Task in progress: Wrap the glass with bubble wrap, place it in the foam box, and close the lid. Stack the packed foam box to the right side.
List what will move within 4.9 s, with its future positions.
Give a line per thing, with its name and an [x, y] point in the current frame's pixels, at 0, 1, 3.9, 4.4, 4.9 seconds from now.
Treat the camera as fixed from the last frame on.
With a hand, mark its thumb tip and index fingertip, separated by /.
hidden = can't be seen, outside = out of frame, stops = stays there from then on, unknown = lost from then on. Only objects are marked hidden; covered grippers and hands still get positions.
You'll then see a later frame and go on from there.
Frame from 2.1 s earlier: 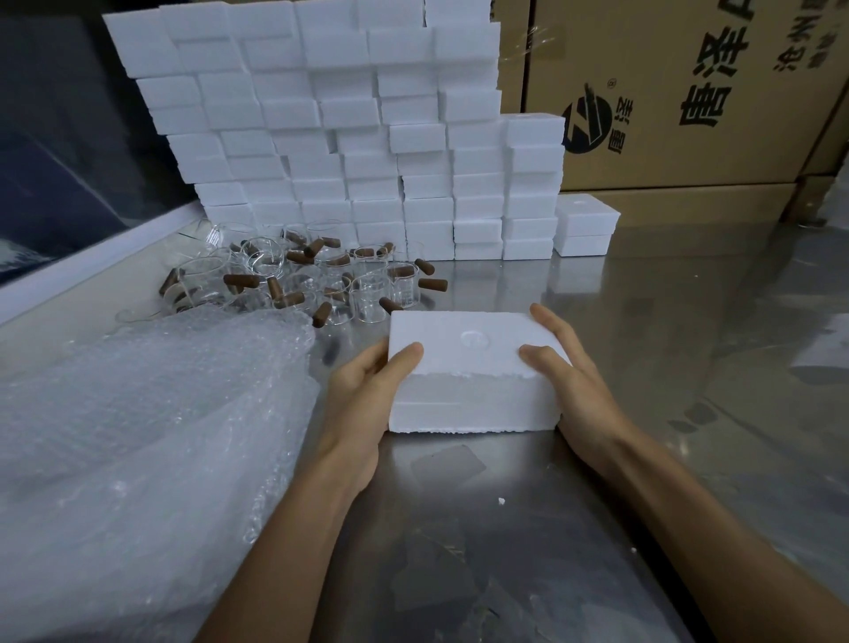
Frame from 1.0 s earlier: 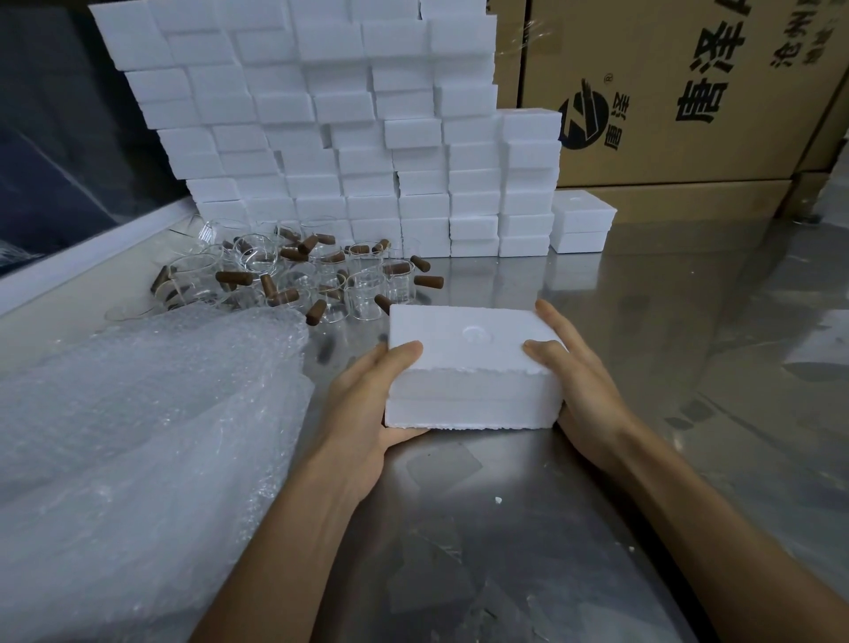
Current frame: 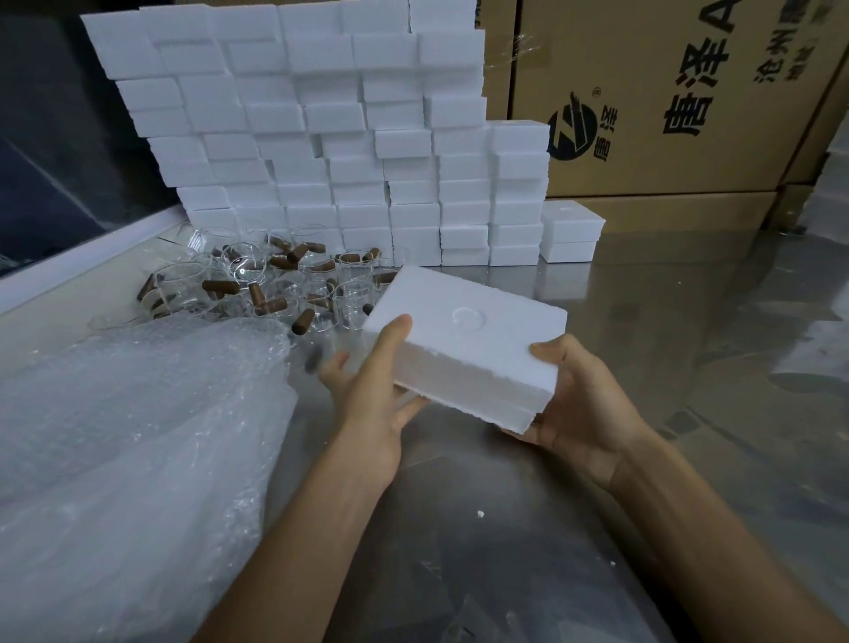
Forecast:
closed white foam box: [466, 345] [536, 305] [581, 188] stops
left hand: [409, 320]/[368, 334] [506, 280]/[497, 298] unknown
right hand: [526, 358]/[498, 351] [569, 324]/[553, 336] [595, 167]/[588, 210] [586, 168]/[581, 210] [593, 159]/[586, 215]

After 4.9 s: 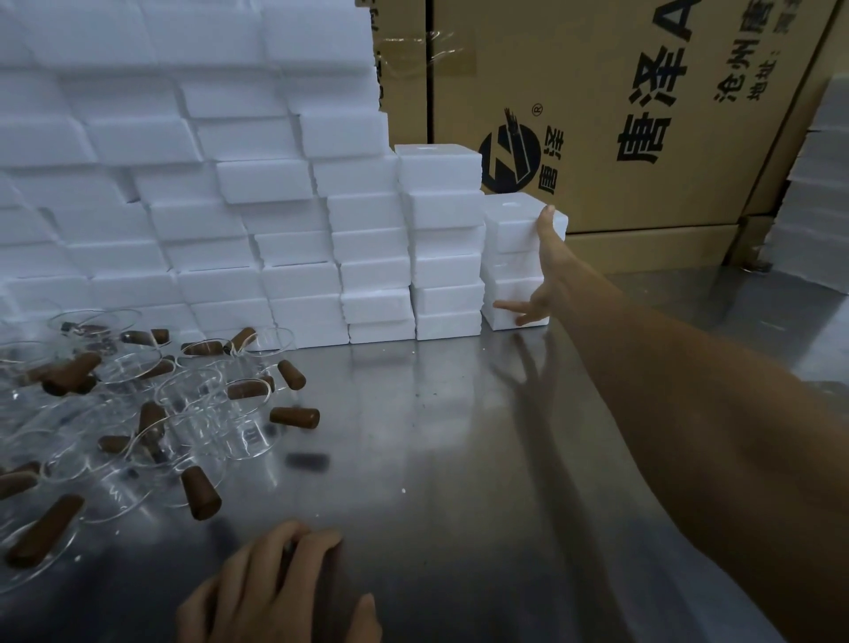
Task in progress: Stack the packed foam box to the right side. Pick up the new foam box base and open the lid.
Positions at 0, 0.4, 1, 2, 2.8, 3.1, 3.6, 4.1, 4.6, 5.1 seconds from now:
white foam box lid: [439, 167] [439, 167] [426, 167] [341, 474] outside outside outside [248, 611] outside outside
white foam box base: [444, 209] [444, 209] [431, 212] [348, 510] outside outside stops
left hand: [370, 636]/[339, 606] [381, 640]/[354, 598] [345, 641]/[327, 607] [182, 636]/[188, 584] outside outside outside/[92, 600] [129, 633]/outside outside outside/[154, 597]
right hand: [542, 201]/[536, 269] [487, 270]/[532, 235] [457, 228]/[435, 153] outside/[473, 475] outside/[410, 597] outside outside/[398, 495] [383, 628]/[398, 511] [415, 603]/[436, 568] [420, 604]/[427, 543]

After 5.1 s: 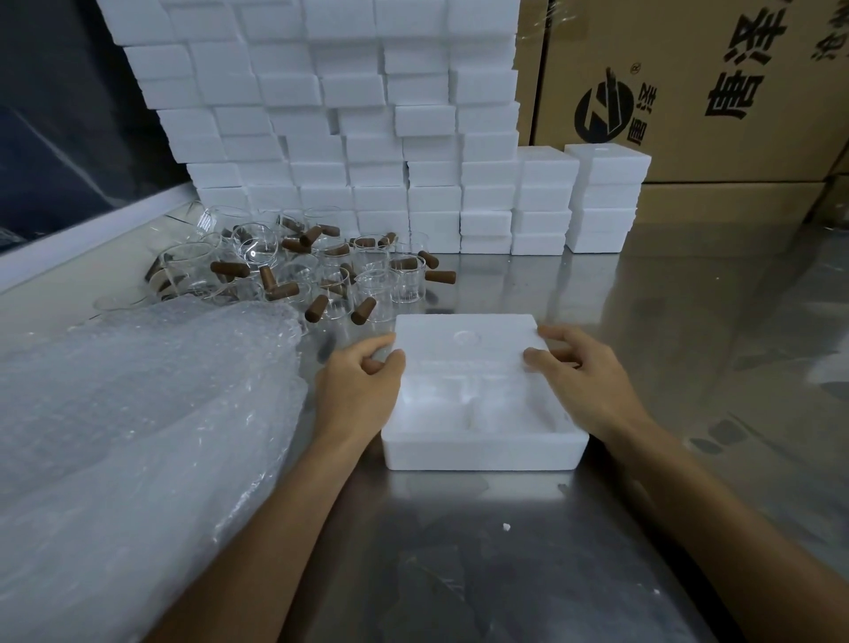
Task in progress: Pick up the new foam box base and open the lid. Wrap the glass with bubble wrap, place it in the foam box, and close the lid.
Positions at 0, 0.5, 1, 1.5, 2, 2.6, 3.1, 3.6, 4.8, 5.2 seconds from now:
glass cup with wooden handle: [373, 296] [373, 296] [373, 296] [371, 298] [371, 298] [434, 298] [444, 340] [455, 341] [514, 315] [526, 306]
bubble wrap sheet: [157, 404] [157, 404] [157, 404] [157, 404] [157, 404] [157, 404] [157, 404] [157, 404] [113, 384] [337, 317]
left hand: [395, 347]/[391, 327] [391, 351]/[393, 338] [394, 353]/[397, 339] [381, 349]/[381, 335] [378, 348]/[382, 345] [409, 342]/[371, 292] [449, 380]/[427, 297] [448, 376]/[431, 289] [257, 336]/[272, 287] [426, 330]/[455, 358]
right hand: [529, 349]/[532, 328] [528, 349]/[531, 330] [523, 361]/[534, 341] [347, 287]/[357, 281] [367, 291]/[370, 300] [473, 292]/[448, 303] [504, 368]/[484, 326] [459, 388]/[479, 307] [500, 359]/[540, 311] [507, 347]/[554, 306]

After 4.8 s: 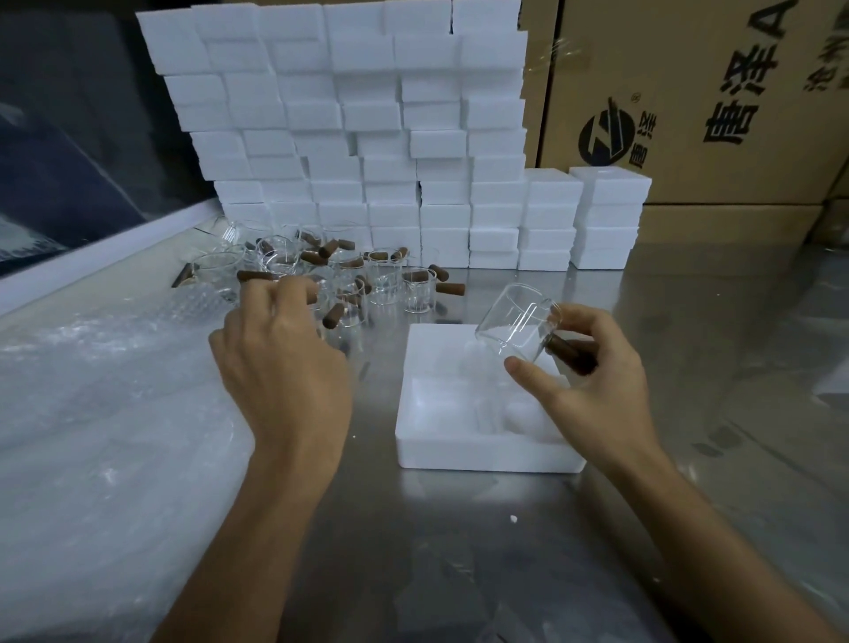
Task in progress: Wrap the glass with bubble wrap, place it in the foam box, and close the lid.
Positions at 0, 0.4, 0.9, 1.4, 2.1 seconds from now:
glass cup with wooden handle: [521, 325] [532, 316] [576, 324] [580, 324] [494, 314]
bubble wrap sheet: [153, 378] [358, 320] [413, 352] [394, 338] [419, 323]
left hand: [288, 335]/[302, 291] [442, 329]/[467, 356] [456, 373]/[440, 341] [405, 340]/[411, 334] [440, 378]/[454, 335]
right hand: [508, 362]/[545, 318] [515, 350]/[559, 313] [530, 355]/[580, 358] [588, 299]/[599, 321] [531, 312]/[473, 303]

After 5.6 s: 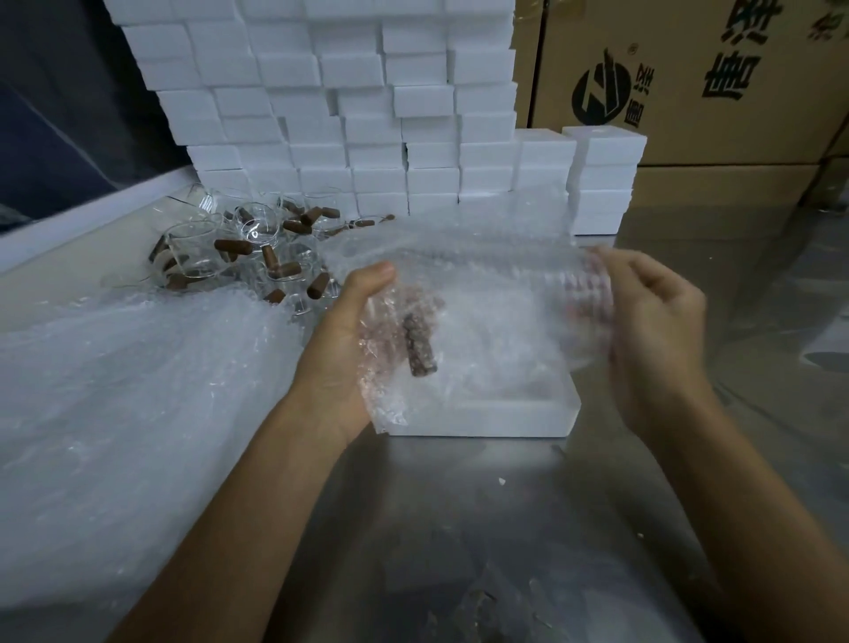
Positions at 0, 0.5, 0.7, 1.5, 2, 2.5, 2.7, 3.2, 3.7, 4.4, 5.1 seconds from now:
glass cup with wooden handle: [409, 325] [392, 292] [419, 295] [443, 331] [439, 330] [437, 334] [438, 333] [461, 335] [484, 342] [518, 341] [465, 333]
bubble wrap sheet: [471, 312] [433, 251] [451, 243] [485, 263] [460, 272] [434, 290] [431, 293] [458, 302] [481, 346] [514, 341] [465, 324]
left hand: [406, 273]/[418, 272] [379, 260]/[397, 245] [414, 266]/[420, 259] [431, 292]/[436, 281] [371, 274]/[411, 282] [371, 271]/[395, 264] [370, 270]/[402, 262] [416, 278]/[442, 272] [457, 285]/[439, 300] [557, 383]/[485, 388] [465, 293]/[447, 309]
right hand: [582, 265]/[567, 264] [526, 299]/[505, 297] [494, 298]/[479, 304] [514, 308]/[506, 320] [520, 278]/[580, 258] [479, 313]/[500, 256] [488, 299]/[467, 317] [526, 291]/[535, 342] [539, 286]/[557, 339] [574, 280]/[570, 330] [499, 281]/[485, 304]

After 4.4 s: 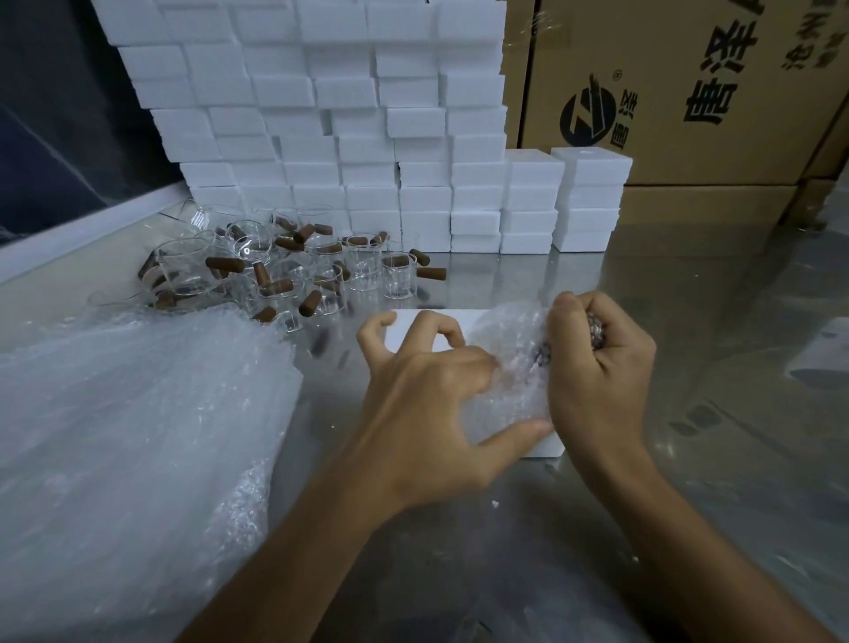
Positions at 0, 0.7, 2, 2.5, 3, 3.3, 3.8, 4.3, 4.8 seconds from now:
glass cup with wooden handle: [511, 365] [458, 356] [441, 426] [468, 369] [471, 381] [474, 378] [463, 358] [472, 345] [466, 330]
bubble wrap sheet: [507, 365] [458, 347] [438, 426] [468, 363] [470, 377] [473, 374] [463, 354] [472, 338] [466, 325]
left hand: [550, 407]/[479, 412] [457, 317]/[440, 332] [427, 306]/[438, 304] [418, 283]/[480, 324] [445, 312]/[475, 342] [451, 318]/[476, 335] [397, 300]/[438, 312] [432, 320]/[467, 309] [443, 320]/[453, 304]
right hand: [565, 303]/[561, 353] [491, 305]/[477, 327] [403, 474]/[402, 393] [439, 417]/[452, 364] [432, 440]/[430, 381] [431, 432]/[441, 360] [441, 407]/[463, 324] [497, 360]/[477, 314] [504, 318]/[499, 285]

